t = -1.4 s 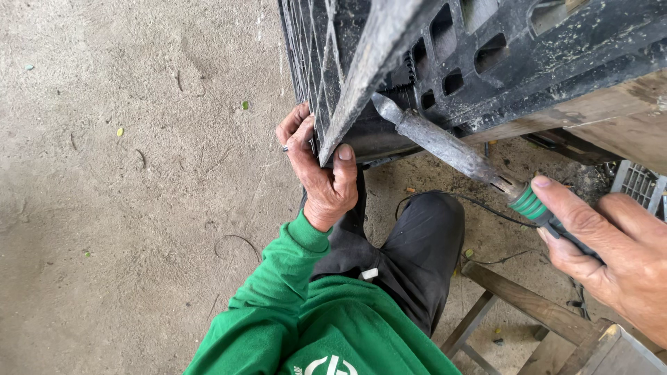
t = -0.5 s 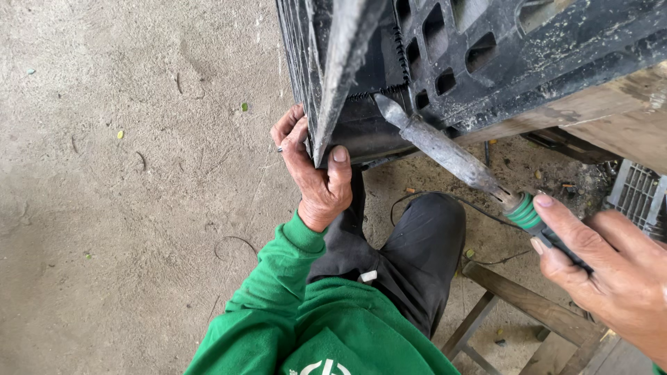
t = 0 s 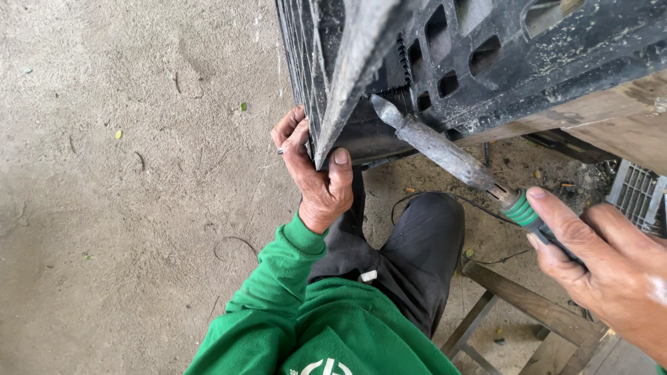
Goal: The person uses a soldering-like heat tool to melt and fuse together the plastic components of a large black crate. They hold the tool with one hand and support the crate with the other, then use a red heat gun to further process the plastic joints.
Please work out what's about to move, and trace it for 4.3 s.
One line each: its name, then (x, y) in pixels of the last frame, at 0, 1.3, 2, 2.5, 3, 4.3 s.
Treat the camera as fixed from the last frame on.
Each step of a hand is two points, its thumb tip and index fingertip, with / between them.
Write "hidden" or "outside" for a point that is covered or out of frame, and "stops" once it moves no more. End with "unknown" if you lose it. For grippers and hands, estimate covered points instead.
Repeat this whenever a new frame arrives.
soldering iron with green and black handle: (497, 192) (496, 192) (491, 197) (491, 197) (489, 205) (389, 139)
left hand: (344, 153)/(310, 120) (352, 153)/(305, 116) (352, 155)/(301, 122) (354, 157)/(301, 123) (353, 155)/(306, 120) (395, 233)/(412, 215)
right hand: (537, 243)/(535, 191) (546, 246)/(537, 198) (520, 246)/(524, 192) (519, 253)/(523, 194) (521, 256)/(527, 206) (478, 149)/(501, 143)

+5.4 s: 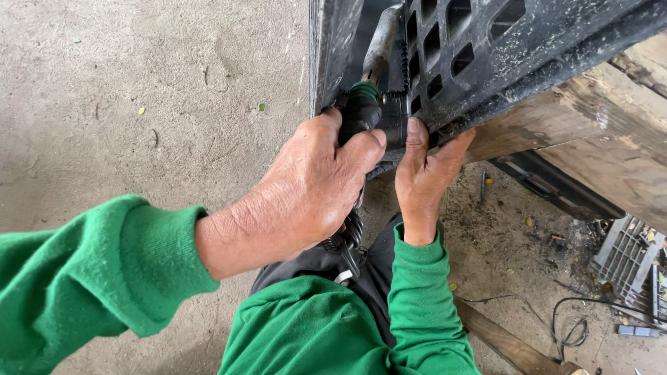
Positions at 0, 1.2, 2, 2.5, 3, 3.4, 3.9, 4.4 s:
soldering iron with green and black handle: (368, 81) (383, 237) (363, 229) (360, 231) (361, 230) (370, 220) (359, 150) (335, 102)
left hand: (356, 177)/(374, 145) (334, 269)/(352, 236) outside outside outside outside (353, 210)/(362, 199) (336, 158)/(330, 166)
right hand: (416, 123)/(457, 104) (347, 270)/(357, 244) (341, 260)/(357, 242) (340, 259)/(354, 243) (341, 256)/(356, 240) (351, 257)/(371, 237) (353, 226)/(370, 186) (394, 144)/(428, 110)

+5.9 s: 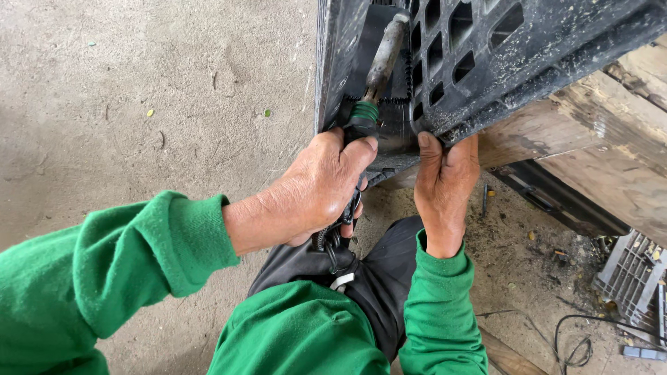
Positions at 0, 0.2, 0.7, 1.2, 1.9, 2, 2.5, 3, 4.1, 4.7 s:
soldering iron with green and black handle: (369, 99) (368, 100) (370, 106) (371, 110) (367, 117) (367, 117) (361, 114) stops
left hand: (374, 143)/(364, 162) (375, 142)/(366, 163) (371, 156)/(366, 172) (372, 158)/(363, 179) (370, 161)/(367, 183) (369, 163)/(367, 182) (365, 161)/(355, 186) (345, 219)/(363, 167) (350, 223)/(364, 168) (339, 237)/(361, 167)
right hand: (428, 132)/(441, 109) (433, 133)/(440, 119) (442, 144)/(460, 118) (442, 139)/(467, 112) (434, 140)/(451, 112) (434, 139)/(449, 113) (431, 145)/(447, 118) (431, 143)/(442, 122) (428, 144)/(448, 116) (429, 147)/(446, 121)

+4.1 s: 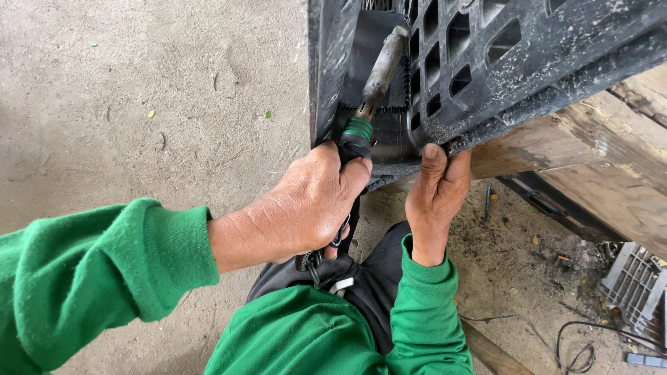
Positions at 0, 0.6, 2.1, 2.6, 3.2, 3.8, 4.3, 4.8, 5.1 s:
left hand: (351, 225)/(367, 170) (340, 238)/(365, 168) (336, 245)/(374, 159) (335, 251)/(355, 175) (341, 243)/(363, 168) (364, 168)/(353, 190) (337, 247)/(365, 166) (346, 243)/(368, 169) (348, 237)/(376, 167)
right hand: (434, 146)/(455, 117) (434, 149)/(452, 123) (437, 145)/(443, 128) (435, 146)/(440, 126) (436, 143)/(444, 122) (439, 140)/(437, 138) (439, 145)/(440, 133) (440, 146)/(450, 124) (444, 144)/(446, 132)

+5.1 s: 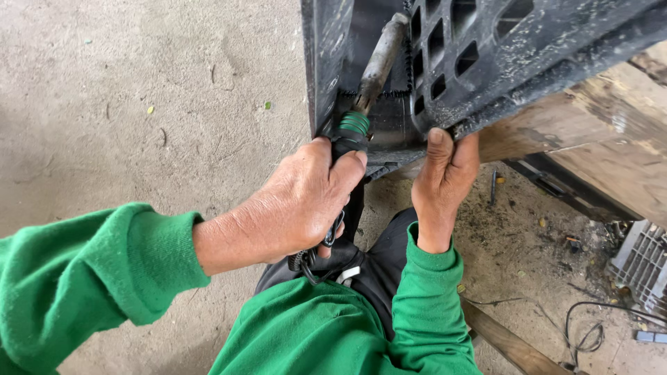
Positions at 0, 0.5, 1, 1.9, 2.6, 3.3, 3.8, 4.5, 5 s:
soldering iron with green and black handle: (361, 108) (362, 109) (359, 107) (367, 116) (384, 124) (380, 134) (384, 137) (389, 136) (383, 146)
left hand: (340, 229)/(366, 156) (360, 162)/(347, 195) (341, 216)/(352, 182) (368, 226)/(377, 176) (383, 174)/(394, 181) (365, 167)/(386, 191) (374, 170)/(394, 192) (383, 170)/(403, 191) (374, 179)/(394, 202)
right hand: (438, 130)/(441, 118) (437, 131)/(436, 123) (435, 133)/(443, 110) (432, 133)/(443, 111) (436, 133)/(440, 118) (444, 133)/(452, 108) stops

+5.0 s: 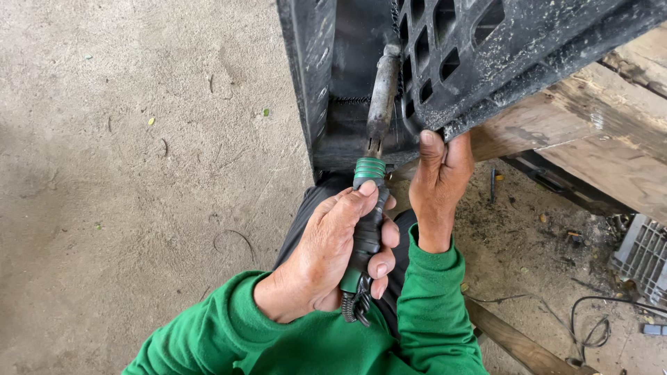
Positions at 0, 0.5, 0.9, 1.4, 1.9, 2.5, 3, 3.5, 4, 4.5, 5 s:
soldering iron with green and black handle: (373, 148) (376, 147) (378, 148) (379, 149) (379, 151) (379, 150) (377, 161) (376, 155) (379, 112) (358, 84) (354, 79)
left hand: (364, 182)/(387, 204) (371, 179)/(393, 204) (372, 181)/(395, 203) (374, 183)/(394, 206) (383, 189)/(398, 207) (374, 189)/(395, 210) (374, 207)/(397, 216) (371, 199)/(390, 207) (380, 173)/(391, 190) (335, 164)/(305, 155) (323, 134)/(291, 115)
right hand: (430, 133)/(439, 106) (430, 133)/(437, 108) (431, 134)/(438, 109) (433, 135)/(437, 112) (397, 294)/(399, 241) (359, 227)/(373, 211) (357, 238)/(363, 222) (351, 229)/(367, 206) (376, 197)/(416, 169) (367, 162)/(399, 133) (369, 154)/(396, 114)

